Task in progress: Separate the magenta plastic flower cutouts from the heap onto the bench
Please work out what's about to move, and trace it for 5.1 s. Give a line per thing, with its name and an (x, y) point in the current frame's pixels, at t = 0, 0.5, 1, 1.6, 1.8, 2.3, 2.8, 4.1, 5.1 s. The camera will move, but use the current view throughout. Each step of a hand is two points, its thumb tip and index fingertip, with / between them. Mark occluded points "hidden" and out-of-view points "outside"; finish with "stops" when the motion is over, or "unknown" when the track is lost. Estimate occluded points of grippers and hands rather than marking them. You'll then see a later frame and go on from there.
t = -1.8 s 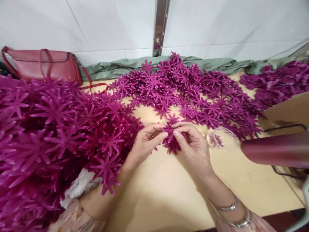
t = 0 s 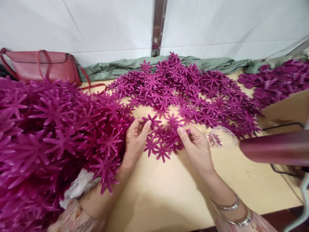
stack of magenta flower cutouts: (153, 121) (154, 124) (160, 125) (161, 127) (165, 130) (158, 126) (158, 127) (150, 129) (148, 123)
magenta flower cutout: hidden hidden hidden hidden hidden (188, 122) (181, 126) (181, 124) hidden
left hand: (153, 121)/(150, 124) (156, 123)/(152, 122) (162, 130)/(164, 133) (160, 127)/(156, 117) (165, 130)/(158, 125) (161, 128)/(158, 125) (163, 129)/(156, 124) (157, 127)/(158, 119) (148, 121)/(145, 121)
right hand: (177, 127)/(179, 139) (175, 127)/(176, 135) (169, 133)/(175, 146) (173, 132)/(173, 124) (164, 137)/(171, 124) (189, 123)/(192, 126) (179, 126)/(178, 127) (181, 126)/(177, 128) (164, 138)/(165, 138)

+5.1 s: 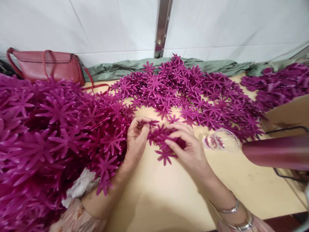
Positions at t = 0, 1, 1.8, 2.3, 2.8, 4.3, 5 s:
stack of magenta flower cutouts: (151, 124) (152, 125) (146, 121) (156, 125) (159, 129) (149, 135) (156, 136)
left hand: (151, 122)/(148, 122) (161, 128)/(158, 128) (148, 122)/(142, 110) (162, 127)/(156, 127) (161, 133)/(155, 129) (149, 135)/(151, 132) (159, 139)/(157, 137)
right hand: (166, 139)/(167, 139) (181, 131)/(177, 131) (166, 137)/(167, 131) (185, 126)/(187, 119) (166, 140)/(163, 126) (171, 127)/(170, 129) (163, 134)/(162, 135)

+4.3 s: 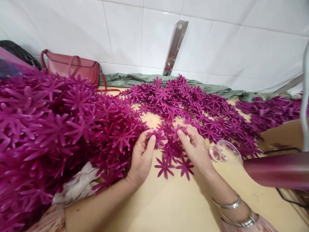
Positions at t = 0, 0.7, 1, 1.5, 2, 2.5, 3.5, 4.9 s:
stack of magenta flower cutouts: (156, 136) (163, 138) (157, 141) (153, 137) (163, 138) (158, 135) (155, 138) (159, 141)
left hand: (156, 135)/(157, 134) (166, 140)/(163, 139) (165, 139)/(160, 140) (154, 139)/(154, 131) (163, 140)/(163, 140) (158, 137)/(156, 133) (161, 139)/(159, 133) (167, 141)/(161, 143)
right hand: (177, 131)/(175, 134) (169, 136)/(169, 138) (173, 134)/(171, 135) (173, 132)/(179, 130) (167, 137)/(170, 136) (181, 127)/(180, 123) (179, 129)/(181, 129) (162, 144)/(163, 140)

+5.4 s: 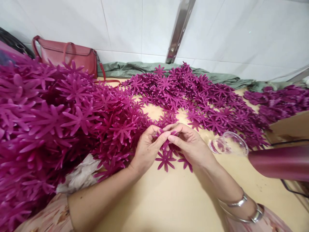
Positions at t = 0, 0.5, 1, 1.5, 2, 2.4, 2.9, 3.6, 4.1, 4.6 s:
stack of magenta flower cutouts: (165, 132) (160, 136) (168, 131) (168, 133) (167, 132) (162, 128) (159, 129) (158, 136) hidden hidden
left hand: (171, 131)/(163, 137) (173, 133)/(170, 136) (170, 132)/(171, 131) (171, 133)/(168, 135) (170, 131)/(167, 139) (165, 128)/(163, 136) (162, 129)/(158, 120) (170, 133)/(164, 136) (180, 149)/(181, 147) (194, 188)/(195, 179)
right hand: (167, 136)/(171, 136) (187, 121)/(191, 124) (173, 129)/(171, 129) (176, 127)/(173, 129) (173, 129)/(175, 130) (180, 124)/(176, 121) (185, 121)/(187, 115) (182, 123)/(181, 129) (185, 122)/(181, 121) (173, 133)/(170, 130)

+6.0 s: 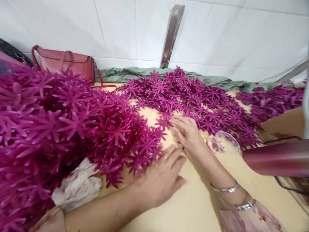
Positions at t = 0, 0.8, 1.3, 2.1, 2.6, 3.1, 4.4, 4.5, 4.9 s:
magenta flower cutout: hidden (164, 127) (159, 129) (163, 141) hidden hidden hidden hidden hidden
left hand: (186, 179)/(187, 158) (161, 139)/(154, 123) (159, 134)/(159, 135) (156, 142)/(163, 135) (172, 152)/(175, 149) (169, 154)/(174, 143) (159, 136)/(157, 126) (155, 132)/(156, 129) (155, 140)/(158, 133)
right hand: (174, 127)/(168, 122) (169, 131)/(167, 129) (163, 136)/(164, 122) (183, 141)/(177, 141) (164, 135)/(160, 126) (179, 124)/(174, 119) (163, 132)/(164, 131) (160, 140)/(161, 134) (174, 121)/(174, 118)

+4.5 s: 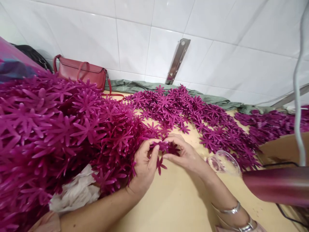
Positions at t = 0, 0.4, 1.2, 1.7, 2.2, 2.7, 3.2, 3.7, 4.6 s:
magenta flower cutout: hidden hidden hidden hidden hidden hidden (174, 144) (192, 141) (185, 138)
left hand: (158, 145)/(159, 142) (159, 153)/(163, 146) (161, 148)/(162, 141) (162, 142)/(160, 147) (152, 136)/(166, 138) (137, 132)/(154, 129) (145, 135)/(158, 127) (180, 174)/(182, 164) (191, 198)/(194, 186)
right hand: (162, 153)/(163, 147) (177, 135)/(176, 132) (167, 149)/(168, 151) (163, 155)/(164, 136) (157, 156)/(153, 143) (155, 160)/(146, 147) (175, 143)/(170, 141) (178, 135)/(183, 140) (182, 134)/(179, 134)

